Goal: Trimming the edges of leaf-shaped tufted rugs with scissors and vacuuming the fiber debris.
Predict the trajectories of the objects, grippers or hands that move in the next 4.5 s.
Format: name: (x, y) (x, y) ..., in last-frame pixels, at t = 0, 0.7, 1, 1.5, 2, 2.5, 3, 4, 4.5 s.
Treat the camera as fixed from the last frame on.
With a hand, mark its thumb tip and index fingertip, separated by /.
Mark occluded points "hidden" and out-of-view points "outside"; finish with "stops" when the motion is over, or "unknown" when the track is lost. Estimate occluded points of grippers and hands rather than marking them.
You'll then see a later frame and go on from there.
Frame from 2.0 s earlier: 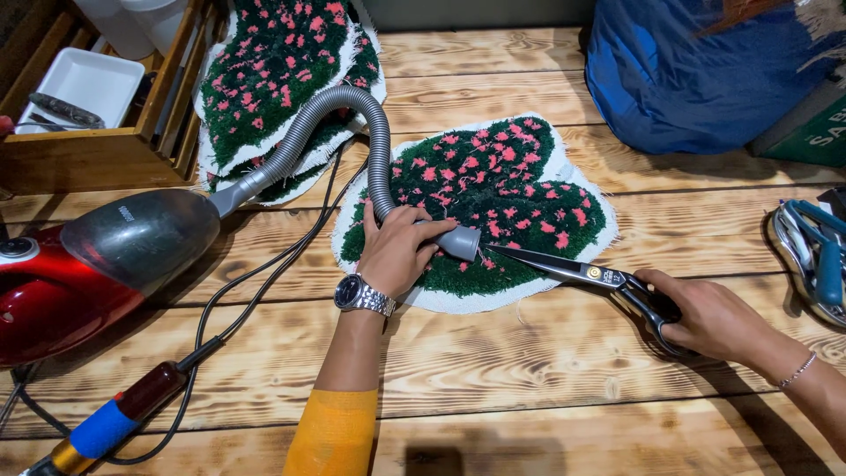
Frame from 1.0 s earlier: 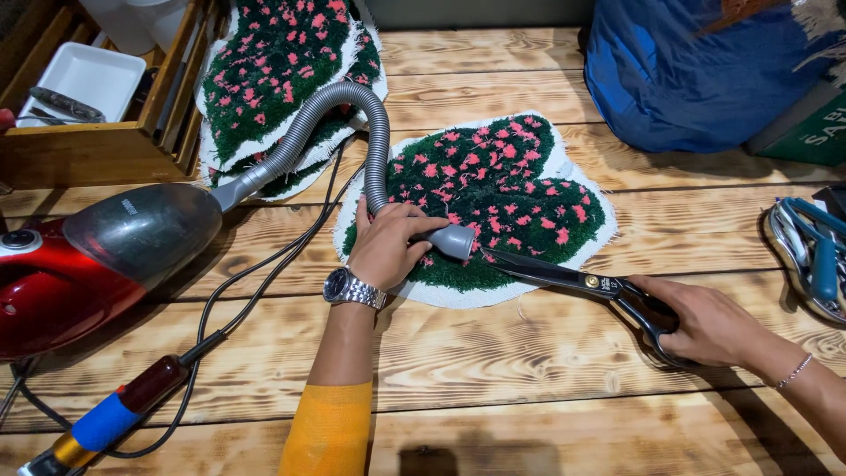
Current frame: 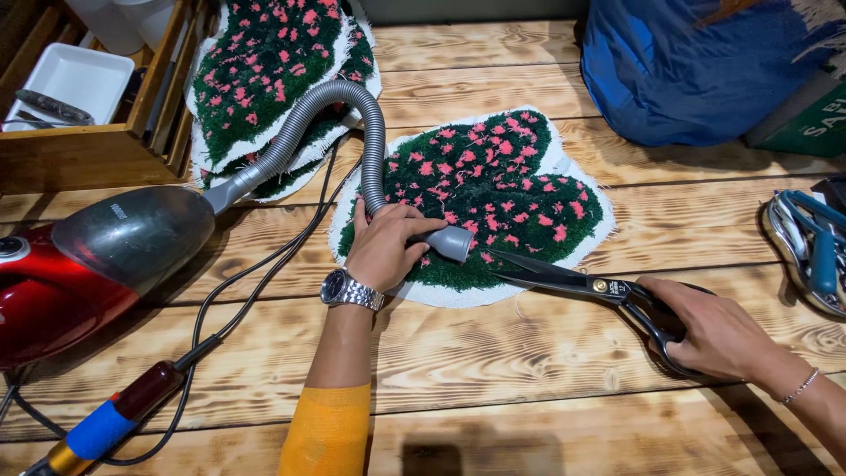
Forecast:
large black tailor's scissors: (605, 287) (603, 286) (603, 286) (600, 283) (586, 280) (591, 282) (580, 278) (600, 271) (583, 269)
right hand: (655, 341)/(638, 272) (659, 338)/(640, 280) (653, 337)/(637, 277) (661, 335)/(633, 274) (647, 327)/(621, 270) (650, 328)/(626, 270) (639, 320)/(612, 271) (652, 323)/(638, 265) (647, 315)/(623, 266)

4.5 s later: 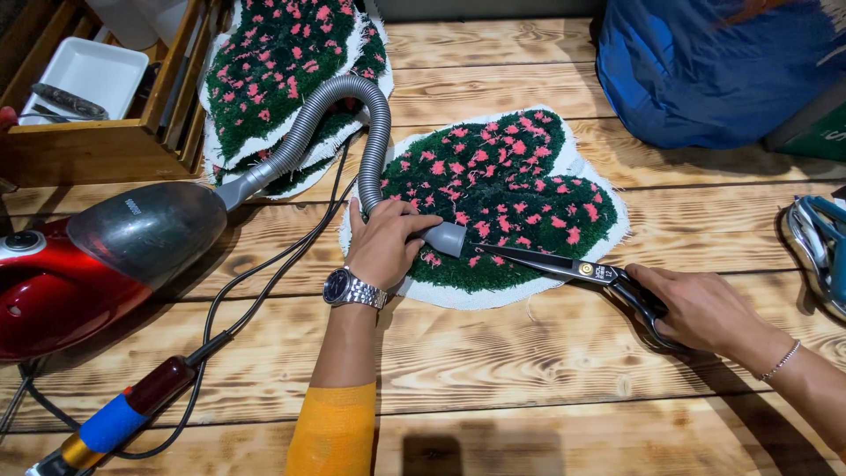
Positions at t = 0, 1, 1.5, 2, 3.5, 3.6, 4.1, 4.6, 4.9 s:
large black tailor's scissors: (592, 271) (601, 273) (595, 268) (595, 265) (602, 259) (602, 258) (596, 260) (623, 275) (635, 259)
grey ribbed vacuum hose with nozzle: (378, 132) (380, 132) (381, 130) (376, 128) (372, 126) (373, 124) (384, 128) (378, 116) (392, 113)
left hand: (421, 245)/(438, 221) (423, 244)/(441, 220) (423, 245)/(441, 221) (426, 236)/(440, 207) (419, 228)/(432, 200) (422, 230)/(437, 201) (447, 233)/(464, 208) (429, 216)/(452, 191) (470, 216)/(496, 199)
right hand: (657, 320)/(633, 269) (660, 322)/(639, 264) (654, 319)/(634, 267) (652, 315)/(632, 260) (651, 306)/(641, 252) (639, 307)/(640, 252) (644, 306)/(633, 260) (650, 331)/(659, 290) (652, 322)/(663, 284)

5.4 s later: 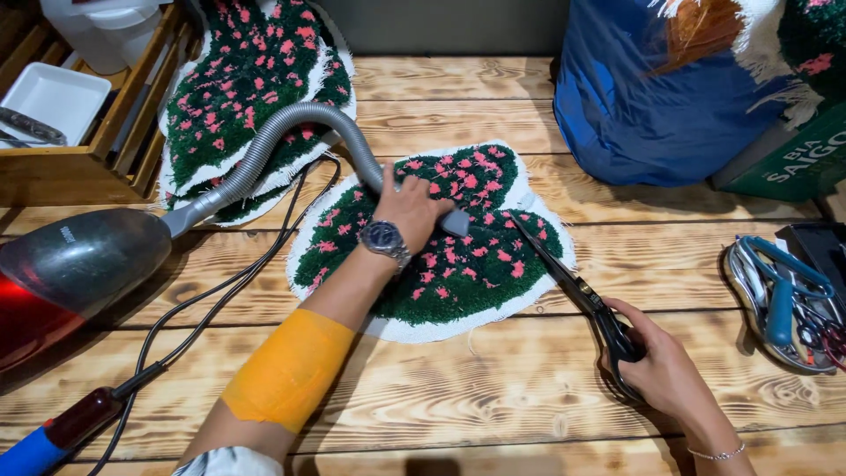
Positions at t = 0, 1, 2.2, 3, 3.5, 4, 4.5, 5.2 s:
large black tailor's scissors: (587, 294) (590, 293) (563, 314) (558, 309) (561, 307) (553, 302) (549, 296) (549, 295)
grey ribbed vacuum hose with nozzle: (349, 131) (357, 133) (334, 146) stops
left hand: (431, 206)/(453, 204) (432, 216)/(464, 211) (374, 252)/(408, 241) (389, 262)/(418, 239) (390, 261)/(416, 240) (382, 253)/(410, 233) stops
right hand: (603, 359)/(604, 301) (614, 362)/(610, 301) (611, 381)/(588, 302) (606, 371)/(582, 295) (607, 370)/(587, 295) (601, 365)/(574, 290) (591, 359)/(572, 287) (590, 356)/(570, 283)

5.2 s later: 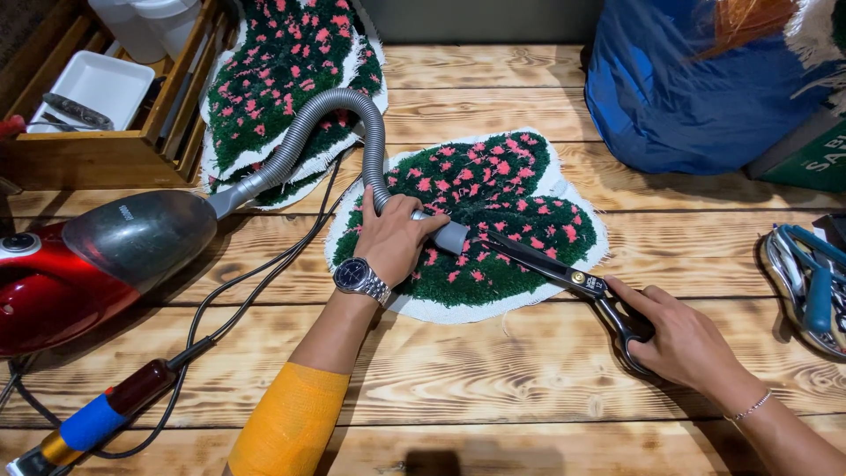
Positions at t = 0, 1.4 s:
large black tailor's scissors: (586, 282) (588, 300)
left hand: (417, 236)/(445, 218) (387, 247)/(411, 236)
right hand: (628, 342)/(608, 270) (638, 359)/(608, 288)

